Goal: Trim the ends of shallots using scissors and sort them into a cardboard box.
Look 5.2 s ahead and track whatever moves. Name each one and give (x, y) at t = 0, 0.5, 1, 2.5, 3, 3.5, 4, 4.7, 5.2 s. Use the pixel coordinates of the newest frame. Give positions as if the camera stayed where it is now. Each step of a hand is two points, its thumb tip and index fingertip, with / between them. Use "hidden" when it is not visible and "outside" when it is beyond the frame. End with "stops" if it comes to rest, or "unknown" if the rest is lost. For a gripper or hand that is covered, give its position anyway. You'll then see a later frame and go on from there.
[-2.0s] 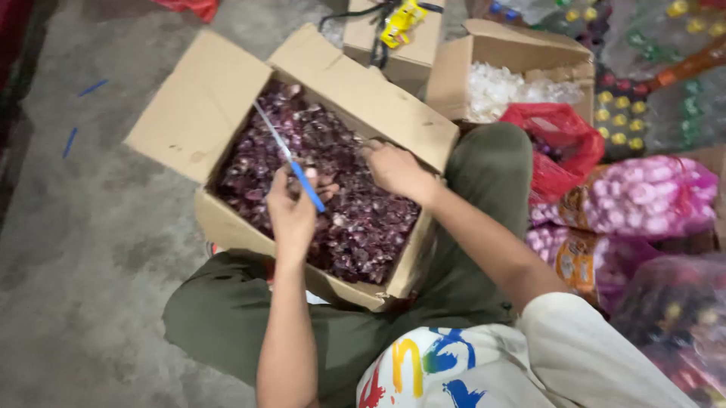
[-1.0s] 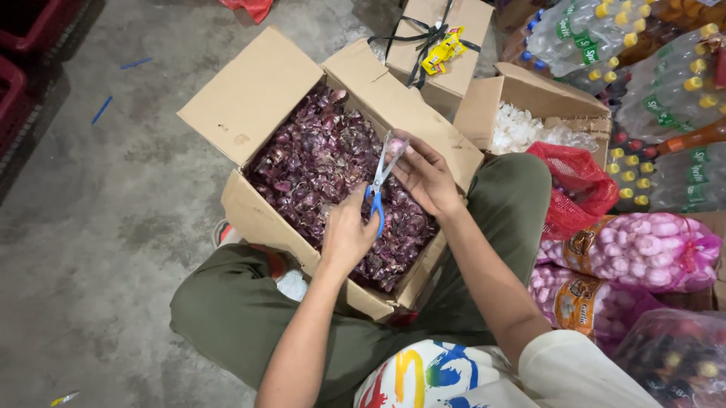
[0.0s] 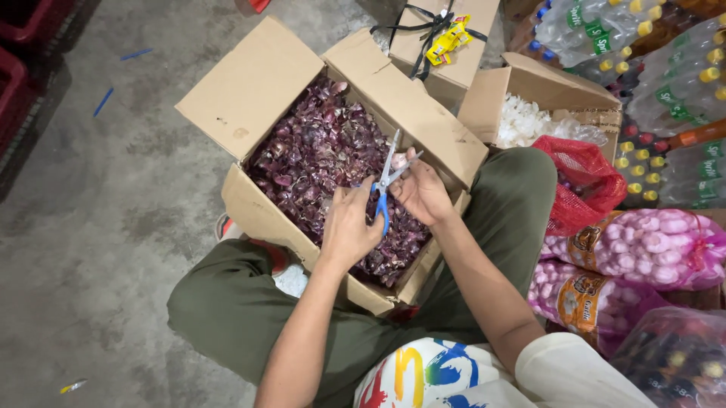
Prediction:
blue-handled scissors: (383, 184) (372, 192) (360, 210) (343, 209) (336, 209) (337, 213) (355, 215) (347, 207) (334, 219)
small purple shallot: (399, 162) (389, 169) (387, 192) (361, 224) (363, 220) (371, 223) (383, 215) (397, 214) hidden
left hand: (379, 213)/(367, 176) (376, 214)/(365, 189) (380, 225)/(366, 210) (363, 219)/(354, 209) (359, 214)/(348, 203) (367, 226)/(351, 209) (383, 228)/(356, 205) (356, 226)/(344, 206) (353, 230)/(337, 222)
right hand: (416, 155)/(403, 158) (401, 167)/(390, 159) (395, 198)/(388, 180) (368, 235)/(363, 217) (386, 217)/(384, 192) (378, 233)/(381, 219) (386, 226)/(384, 206) (400, 219)/(394, 202) (552, 146)/(552, 141)

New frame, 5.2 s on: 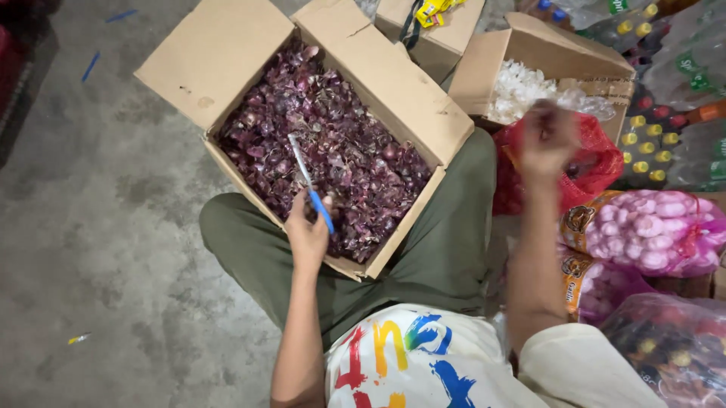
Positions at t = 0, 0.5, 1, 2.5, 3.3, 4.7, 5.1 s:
blue-handled scissors: (310, 187) (371, 231) (317, 204) (352, 194) (359, 191) (335, 165) (332, 166)
small purple shallot: hidden hidden hidden (366, 171) (377, 174) (357, 176) (352, 182)
left hand: (328, 198)/(314, 190) (365, 246)/(357, 240) (325, 220)/(312, 213) (353, 212)/(343, 191) (355, 216)/(347, 183) (354, 192)/(332, 164) (357, 190)/(326, 165)
right hand: (535, 113)/(536, 107) (437, 139)/(437, 128) (383, 184)/(387, 182) (372, 176)/(365, 156) (386, 161)/(375, 173) (353, 181)/(347, 167) (354, 178)/(347, 169)

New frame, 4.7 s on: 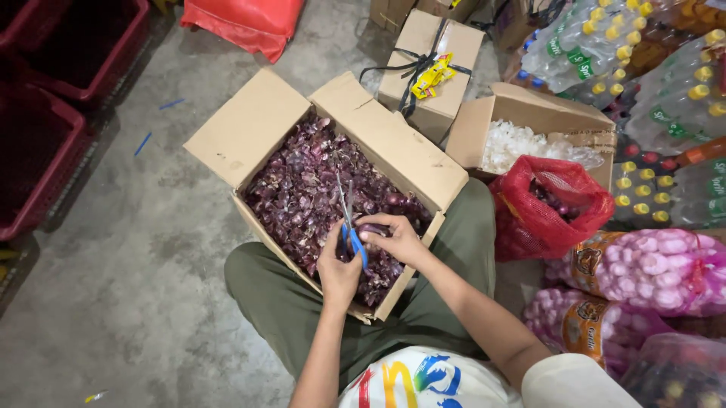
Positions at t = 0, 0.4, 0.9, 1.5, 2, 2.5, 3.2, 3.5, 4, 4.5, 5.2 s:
blue-handled scissors: (347, 222) (345, 223) (336, 226) (315, 227) (343, 235) (364, 252) (370, 255) (340, 253) (351, 248) (342, 263) (361, 245)
small purple shallot: (368, 231) (363, 237) (355, 236) (336, 236) (367, 243) (385, 235) (382, 237) (459, 205) hidden hidden hidden
small purple shallot: (394, 199) (394, 199) (394, 199) (394, 199) (394, 199) (394, 199) (394, 199) (394, 199) (394, 199) (383, 200) (369, 208)
left hand: (365, 246)/(344, 221) (368, 244)/(339, 222) (361, 244)/(338, 223) (324, 238)/(327, 231) (361, 247)/(353, 237) (359, 279)/(353, 246) (372, 278)/(366, 256) (353, 274)/(352, 259) (362, 268)/(361, 254) (356, 276)/(356, 271) (365, 266)/(347, 237)
right hand: (364, 236)/(358, 223) (365, 233)/(358, 225) (366, 234)/(363, 227) (361, 245)/(356, 221) (370, 236)/(359, 235) (386, 230)/(378, 226) (379, 234)/(376, 232) (446, 200)/(446, 198) (471, 205)/(473, 197) (380, 211)/(384, 204) (389, 209)/(376, 199)

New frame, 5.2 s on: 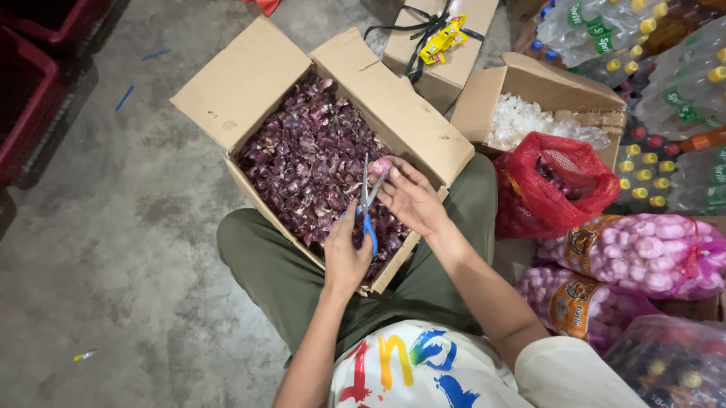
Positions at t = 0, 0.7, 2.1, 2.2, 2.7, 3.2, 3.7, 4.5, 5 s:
blue-handled scissors: (365, 209) (364, 205) (367, 208) (366, 208) (364, 208) (370, 210) (368, 212) (345, 204) (338, 199)
small purple shallot: (380, 168) (380, 178) (381, 185) (380, 186) (384, 186) (389, 185) (389, 189) (365, 211) (364, 214)
left hand: (368, 231)/(351, 200) (369, 226)/(358, 205) (367, 228)/(358, 199) (364, 229)/(355, 199) (358, 232)/(353, 200) (362, 235)/(360, 202) (362, 234)/(361, 201) (372, 223)/(354, 195) (366, 217)/(353, 195)
right hand: (397, 172)/(384, 161) (392, 183)/(384, 165) (388, 195)/(384, 171) (386, 195)/(382, 171) (388, 195)/(384, 171) (403, 184)/(389, 174) (400, 184)/(384, 181) (373, 218)/(365, 207) (374, 215)/(368, 204)

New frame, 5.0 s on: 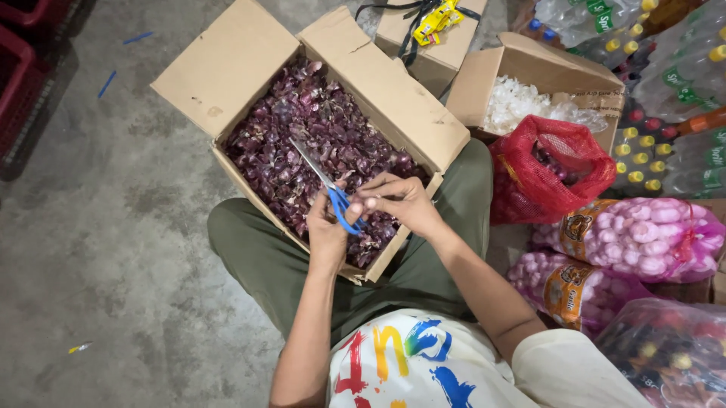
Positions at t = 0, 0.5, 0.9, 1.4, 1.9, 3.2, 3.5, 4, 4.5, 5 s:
blue-handled scissors: (331, 188) (326, 197) (331, 197) (359, 214) (359, 210) (343, 224) (329, 212) (350, 210) (357, 211) (359, 215)
small purple shallot: (358, 203) (350, 197) (355, 206) (380, 195) (384, 193) hidden hidden hidden hidden hidden
small purple shallot: hidden hidden hidden hidden hidden hidden (382, 162) (378, 168) (382, 184) (385, 186)
left hand: (361, 205)/(347, 183) (336, 199)/(340, 193) (348, 204)/(348, 193) (355, 241)/(348, 211) (358, 237)/(357, 209) (349, 235)/(350, 236) (343, 229)/(342, 219) (356, 231)/(344, 209) (353, 236)/(347, 210) (361, 234)/(355, 218)
right hand: (369, 204)/(362, 192) (357, 202)/(351, 184) (357, 209)/(348, 192) (379, 197)/(370, 191) (383, 198)/(373, 183) (397, 162)/(401, 163) (376, 170)/(377, 144) (375, 167)/(370, 166) (371, 192)/(375, 185) (371, 191)/(374, 187)

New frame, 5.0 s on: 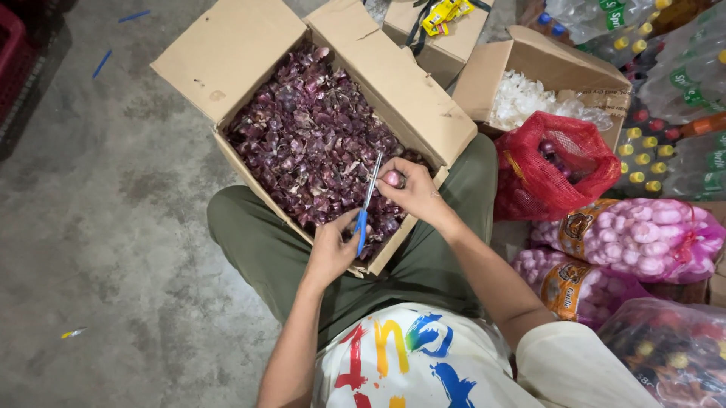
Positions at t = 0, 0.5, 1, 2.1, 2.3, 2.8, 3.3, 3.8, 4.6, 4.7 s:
blue-handled scissors: (365, 207) (363, 206) (350, 201) (370, 197) (372, 199) (369, 195) (371, 201) (373, 199) (371, 192) (370, 189)
small purple shallot: (392, 179) (387, 186) (391, 180) (382, 179) (388, 176) (382, 171) (395, 170) (391, 177) (384, 168) (381, 171)
left hand: (367, 227)/(361, 210) (366, 226)/(356, 203) (364, 220)/(359, 203) (366, 230)/(355, 188) (365, 231)/(362, 195) (367, 228)/(355, 188) (365, 232)/(359, 193) (363, 227)/(364, 190) (372, 223)/(357, 184) (370, 222)/(356, 183)
right hand: (378, 184)/(382, 180) (373, 192)/(377, 189) (373, 179)/(379, 174) (395, 176)/(380, 169) (398, 172)/(382, 166) (394, 179)/(390, 162) (412, 158)/(396, 164) (403, 165)/(391, 175) (384, 182)/(396, 165) (380, 185)/(391, 170)

